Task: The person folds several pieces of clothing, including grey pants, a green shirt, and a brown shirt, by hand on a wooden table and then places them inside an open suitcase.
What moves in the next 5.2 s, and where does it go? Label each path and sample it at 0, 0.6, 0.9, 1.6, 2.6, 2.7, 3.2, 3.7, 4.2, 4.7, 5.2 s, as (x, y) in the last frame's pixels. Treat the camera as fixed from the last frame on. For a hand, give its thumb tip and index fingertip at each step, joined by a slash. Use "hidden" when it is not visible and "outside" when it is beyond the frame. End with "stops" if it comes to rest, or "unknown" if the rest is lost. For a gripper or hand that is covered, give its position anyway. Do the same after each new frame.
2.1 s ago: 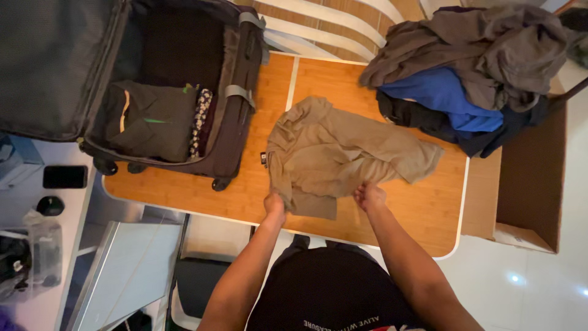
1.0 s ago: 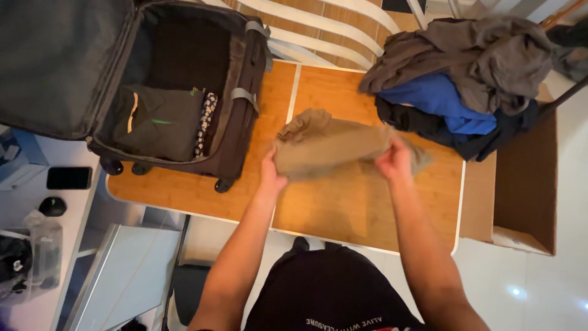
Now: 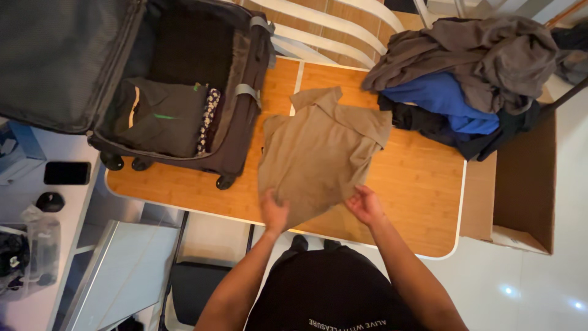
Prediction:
tan brown t-shirt: (317, 154) (314, 150) (317, 152) (327, 163) (346, 177) (347, 177) (347, 176) (349, 172) (336, 165) (332, 155) (321, 161)
left hand: (287, 199)/(273, 189) (320, 195)/(319, 187) (329, 200)/(327, 193) (324, 217)/(326, 210) (314, 227)/(317, 218) (318, 228)/(319, 219) (323, 227)/(328, 219) (295, 205)/(286, 194) (272, 213)/(251, 185) (263, 180)/(259, 181) (266, 187)/(261, 188)
right hand: (357, 186)/(353, 183) (371, 161)/(365, 165) (396, 165)/(395, 158) (407, 191)/(408, 187) (457, 230)/(450, 229) (452, 230)/(447, 231) (447, 234)/(454, 239) (341, 205)/(344, 190) (324, 221)/(333, 180) (302, 161)/(304, 153) (267, 112)/(266, 111)

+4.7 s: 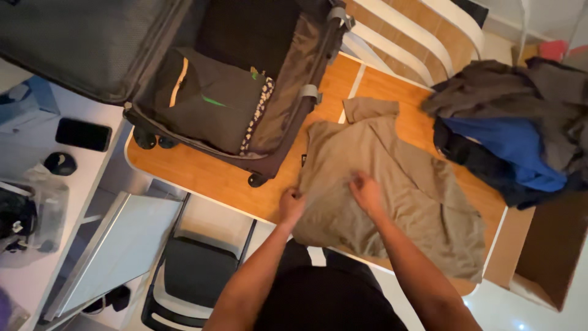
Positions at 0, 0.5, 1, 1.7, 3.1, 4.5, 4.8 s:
tan brown t-shirt: (386, 186) (371, 188) (367, 182) (379, 188) (395, 210) (410, 213) (436, 211)
left hand: (303, 193)/(298, 192) (304, 200)/(297, 198) (291, 207)/(281, 193) (322, 207)/(301, 180) (364, 268)/(379, 230) (484, 228)/(488, 222) (507, 224)/(504, 220)
right hand: (351, 183)/(354, 174) (324, 121)/(323, 119) (326, 156)/(322, 136) (323, 207)/(324, 186) (464, 281)/(484, 279) (497, 248)/(505, 245) (503, 241)/(527, 232)

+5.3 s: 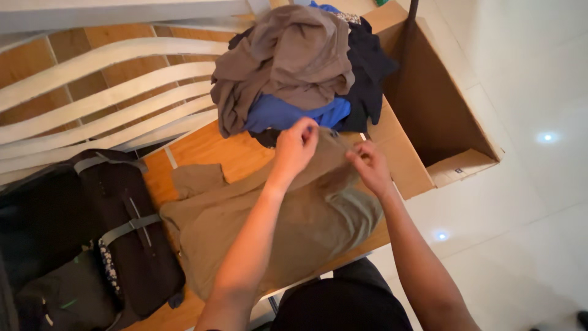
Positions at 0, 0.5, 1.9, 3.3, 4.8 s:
tan brown t-shirt: (280, 211) (269, 215) (279, 224) (278, 215) (280, 201)
left hand: (316, 132)/(316, 129) (323, 235)/(320, 223) (319, 268)/(311, 241) (225, 302)/(226, 304) (275, 234)/(279, 232)
right hand: (347, 156)/(351, 155) (364, 211)/(369, 206) (375, 235)/(384, 218) (259, 299)/(258, 305) (377, 233)/(369, 231)

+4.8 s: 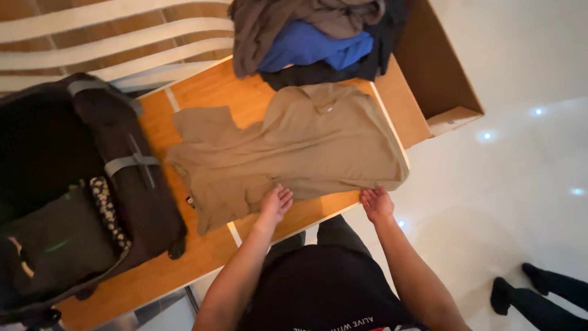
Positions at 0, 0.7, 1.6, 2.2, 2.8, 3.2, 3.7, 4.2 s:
tan brown t-shirt: (287, 152) (289, 153) (284, 155) (290, 179) (286, 176) (280, 177) (286, 174) (294, 167)
left hand: (280, 184)/(283, 184) (272, 175)/(285, 181) (231, 210)/(237, 209) (232, 249)/(237, 247) (303, 184)/(305, 186) (331, 179)/(333, 179) (325, 156)/(320, 158) (355, 106)/(351, 108)
right hand: (380, 182)/(370, 183) (400, 157)/(397, 161) (371, 149)/(369, 153) (388, 182)/(386, 187) (372, 177)/(372, 180) (394, 175)/(392, 181) (407, 174)/(415, 171) (386, 148)/(388, 143)

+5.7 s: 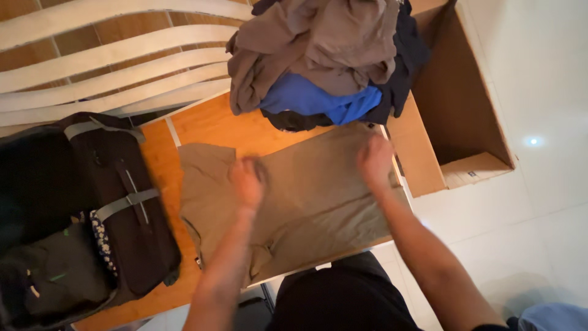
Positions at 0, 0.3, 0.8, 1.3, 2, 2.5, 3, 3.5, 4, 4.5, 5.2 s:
tan brown t-shirt: (292, 200) (296, 207) (291, 205) (295, 199) (278, 197) (259, 197) (263, 196) (281, 198) (283, 199) (288, 202) (288, 220)
left hand: (259, 172)/(251, 161) (295, 186)/(282, 168) (299, 184)/(279, 167) (281, 176)/(266, 161) (200, 219)/(187, 216) (196, 233)/(183, 221) (203, 227)/(202, 220) (212, 198)/(215, 193) (238, 172)/(225, 160) (240, 165)/(242, 160) (246, 215)/(246, 207)
right hand: (364, 147)/(369, 136) (294, 197)/(287, 179) (349, 149)/(352, 126) (363, 153)/(366, 137) (246, 162)/(243, 146) (194, 143)/(185, 127) (190, 169)/(183, 162) (260, 192)/(256, 176) (354, 132)/(355, 120) (345, 122)/(345, 117) (388, 167)/(386, 163)

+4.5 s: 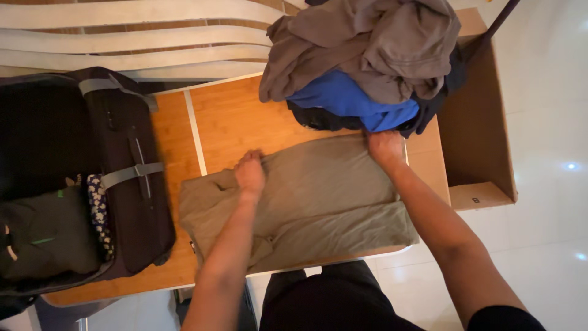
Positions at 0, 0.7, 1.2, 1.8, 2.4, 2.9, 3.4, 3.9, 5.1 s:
tan brown t-shirt: (299, 204) (301, 222) (301, 225) (310, 225) (294, 223) (275, 231) (283, 227) (288, 226) (288, 221)
left hand: (257, 160)/(259, 155) (258, 211)/(259, 202) (261, 227)/(265, 220) (223, 218)/(212, 221) (219, 197)/(213, 198) (178, 234)/(172, 234) (196, 264)/(191, 262) (189, 260)/(185, 256) (194, 216)/(186, 198)
right hand: (367, 135)/(368, 131) (407, 186)/(406, 182) (412, 204)/(409, 200) (332, 219)/(333, 211) (238, 227)/(240, 218) (251, 230)/(251, 222) (233, 234)/(239, 216) (241, 220)/(246, 214) (264, 249)/(254, 232)

